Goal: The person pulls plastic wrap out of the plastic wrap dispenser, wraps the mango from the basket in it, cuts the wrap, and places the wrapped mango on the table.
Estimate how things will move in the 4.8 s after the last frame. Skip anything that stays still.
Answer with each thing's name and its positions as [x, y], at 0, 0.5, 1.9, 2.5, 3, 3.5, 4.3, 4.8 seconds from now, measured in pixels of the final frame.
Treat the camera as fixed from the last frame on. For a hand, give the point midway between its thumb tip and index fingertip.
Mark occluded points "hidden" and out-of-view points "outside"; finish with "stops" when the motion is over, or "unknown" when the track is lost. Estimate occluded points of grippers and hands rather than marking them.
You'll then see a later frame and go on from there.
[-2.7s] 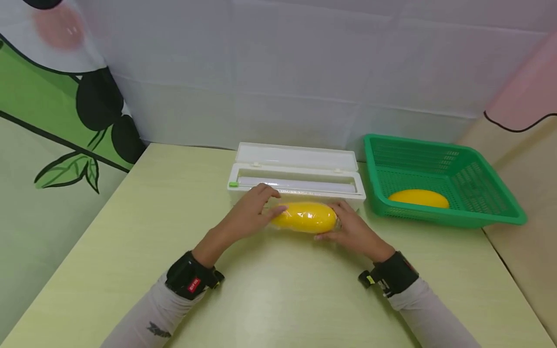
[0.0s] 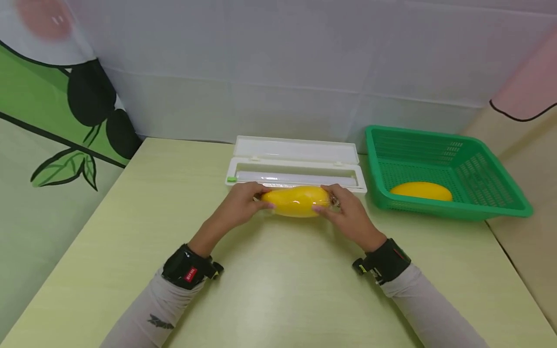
left hand: [268, 200] [266, 200] [264, 200] [263, 200] [261, 201] [260, 204] stops

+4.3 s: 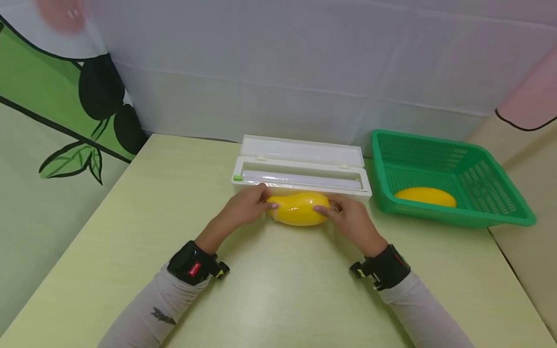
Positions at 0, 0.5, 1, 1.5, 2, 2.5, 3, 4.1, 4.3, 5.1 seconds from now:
yellow mango: [298, 209] [298, 210] [298, 212] [298, 211] [298, 212] [296, 210] [291, 211] [265, 219] stops
clear plastic wrap sheet: [299, 201] [299, 202] [299, 203] [300, 203] [300, 202] [299, 201] [296, 202] [255, 218] stops
left hand: [266, 203] [266, 206] [264, 210] [265, 211] [266, 206] [266, 203] [258, 195] [237, 178] [236, 178] [237, 182]
right hand: [308, 204] [311, 204] [316, 204] [318, 207] [315, 207] [315, 205] [315, 197] [231, 177] [229, 178] [232, 181]

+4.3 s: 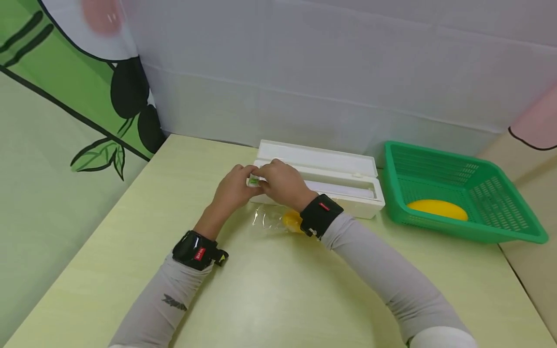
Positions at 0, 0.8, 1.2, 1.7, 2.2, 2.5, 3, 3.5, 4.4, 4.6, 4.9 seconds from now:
green cutter slider: [254, 181] [256, 183] [256, 184] [258, 183] [259, 182] [261, 181] [265, 184] [266, 184] [269, 185] stops
right hand: [249, 180] [252, 183] [256, 185] [258, 186] [257, 184] [258, 183] [263, 185] [263, 185] [267, 186] stops

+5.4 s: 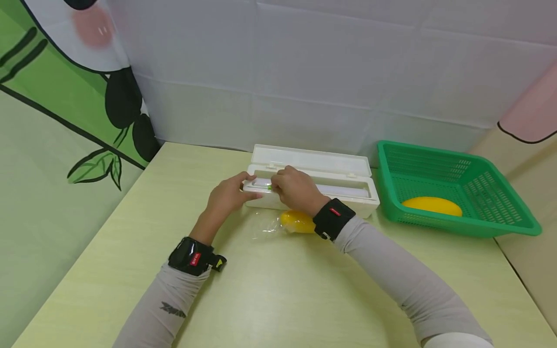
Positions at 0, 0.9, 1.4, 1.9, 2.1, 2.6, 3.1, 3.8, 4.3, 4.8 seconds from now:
green cutter slider: [271, 188] [278, 188] [286, 189] [293, 189] [295, 189] [300, 190] [303, 190] [308, 191] stops
right hand: [267, 190] [274, 190] [281, 191] [288, 192] [289, 191] [295, 192] [299, 192] [303, 194] stops

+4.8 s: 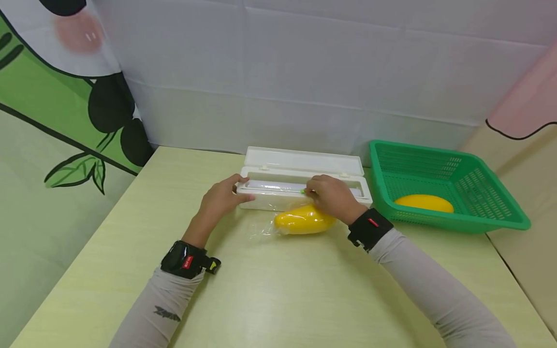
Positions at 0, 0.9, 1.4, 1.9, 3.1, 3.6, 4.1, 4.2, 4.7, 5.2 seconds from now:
green cutter slider: [304, 191] [307, 192] [308, 191] [313, 192] [335, 192] [340, 192] [341, 192] [340, 192] [342, 192] [349, 193]
right hand: [299, 195] [302, 196] [303, 196] [309, 196] [329, 196] [333, 195] [334, 195] [334, 196] [337, 196] [343, 195]

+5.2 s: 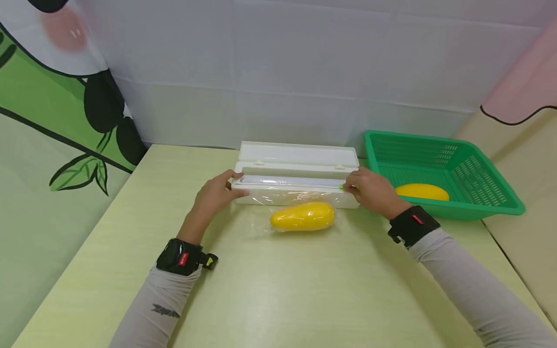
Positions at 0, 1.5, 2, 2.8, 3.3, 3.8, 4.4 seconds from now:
yellow mango: [303, 217] [303, 217] [303, 217] [303, 217] [303, 217] [309, 234] [313, 222]
clear plastic wrap sheet: [294, 210] [294, 210] [294, 210] [294, 210] [294, 210] [300, 234] [310, 215]
green cutter slider: [342, 187] [354, 188] [355, 188] [361, 189] stops
left hand: [237, 183] [237, 184] [236, 184] [234, 183] [237, 183] [252, 193] [268, 206]
right hand: [337, 189] [351, 190] [351, 189] [356, 190] [322, 206] [311, 213] [316, 212]

